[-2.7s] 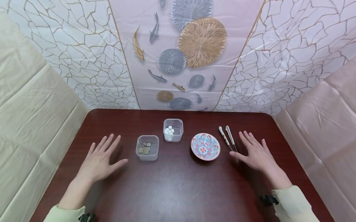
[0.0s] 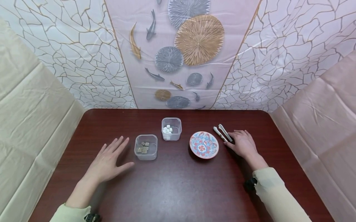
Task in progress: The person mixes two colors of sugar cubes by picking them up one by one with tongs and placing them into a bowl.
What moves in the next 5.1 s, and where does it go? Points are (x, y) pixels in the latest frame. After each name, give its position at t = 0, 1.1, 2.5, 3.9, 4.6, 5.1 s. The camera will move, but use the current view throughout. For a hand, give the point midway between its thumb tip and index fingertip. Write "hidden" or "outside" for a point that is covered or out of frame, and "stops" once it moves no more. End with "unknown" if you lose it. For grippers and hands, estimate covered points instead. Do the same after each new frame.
white-tipped metal tongs: (226, 136) (229, 131) (229, 127) (198, 132) (173, 139) (159, 139)
right hand: (230, 137) (233, 132) (229, 129) (199, 134) (183, 141) (171, 139)

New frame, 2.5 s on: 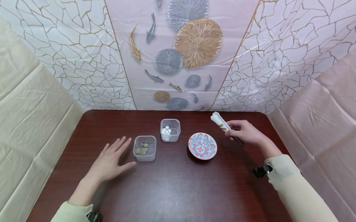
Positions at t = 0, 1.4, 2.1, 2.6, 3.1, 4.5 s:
white-tipped metal tongs: (227, 128) (198, 132) (174, 139) (160, 140) (151, 143) (143, 147)
right hand: (227, 130) (198, 135) (181, 141) (170, 140) (163, 141) (154, 142)

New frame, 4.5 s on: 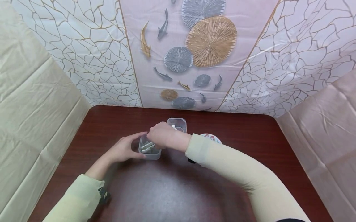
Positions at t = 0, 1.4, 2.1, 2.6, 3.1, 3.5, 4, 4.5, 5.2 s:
white-tipped metal tongs: (149, 146) (181, 135) (213, 136) (216, 140) (214, 142) (214, 141) (216, 139) (214, 136) (209, 133)
brown sugar cube: hidden (165, 138) (196, 137) (201, 141) (199, 144) (206, 151) stops
right hand: (160, 142) (194, 136) (222, 139) (224, 143) (222, 145) (224, 144) (224, 142) (221, 140) (212, 137)

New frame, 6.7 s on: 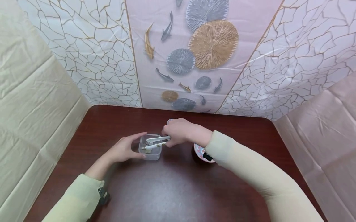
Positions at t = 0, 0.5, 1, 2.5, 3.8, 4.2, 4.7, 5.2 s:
white-tipped metal tongs: (160, 142) (153, 144) (150, 145) (153, 146) (147, 149) (149, 145) (151, 142) (154, 145)
right hand: (174, 142) (165, 140) (160, 140) (164, 142) (157, 144) (161, 140) (163, 139) (166, 141)

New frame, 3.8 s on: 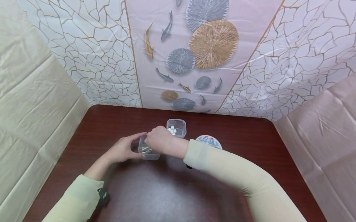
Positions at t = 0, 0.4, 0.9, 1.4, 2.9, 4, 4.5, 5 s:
white-tipped metal tongs: (147, 149) (149, 145) (151, 142) (154, 145) (149, 146) (157, 137) (167, 132) (189, 131)
right hand: (157, 144) (160, 140) (163, 139) (166, 141) (161, 141) (168, 137) (178, 134) (198, 132)

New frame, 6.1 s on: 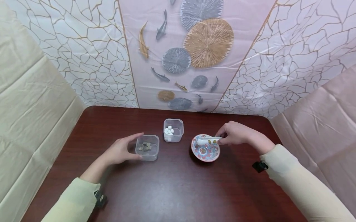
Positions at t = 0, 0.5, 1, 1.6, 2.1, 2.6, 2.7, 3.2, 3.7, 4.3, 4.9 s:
white-tipped metal tongs: (212, 141) (201, 137) (173, 139) (154, 141) (150, 145) (149, 145) (149, 145) (154, 140) (164, 137) (185, 134) (210, 138)
brown sugar cube: (197, 146) (203, 150) stops
brown sugar cube: hidden hidden hidden hidden hidden hidden hidden (145, 142) (151, 140) (170, 136) (195, 138)
right hand: (220, 142) (209, 140) (185, 139) (168, 139) (162, 140) (159, 138) (160, 139) (168, 138) (177, 137) (198, 136) (223, 141)

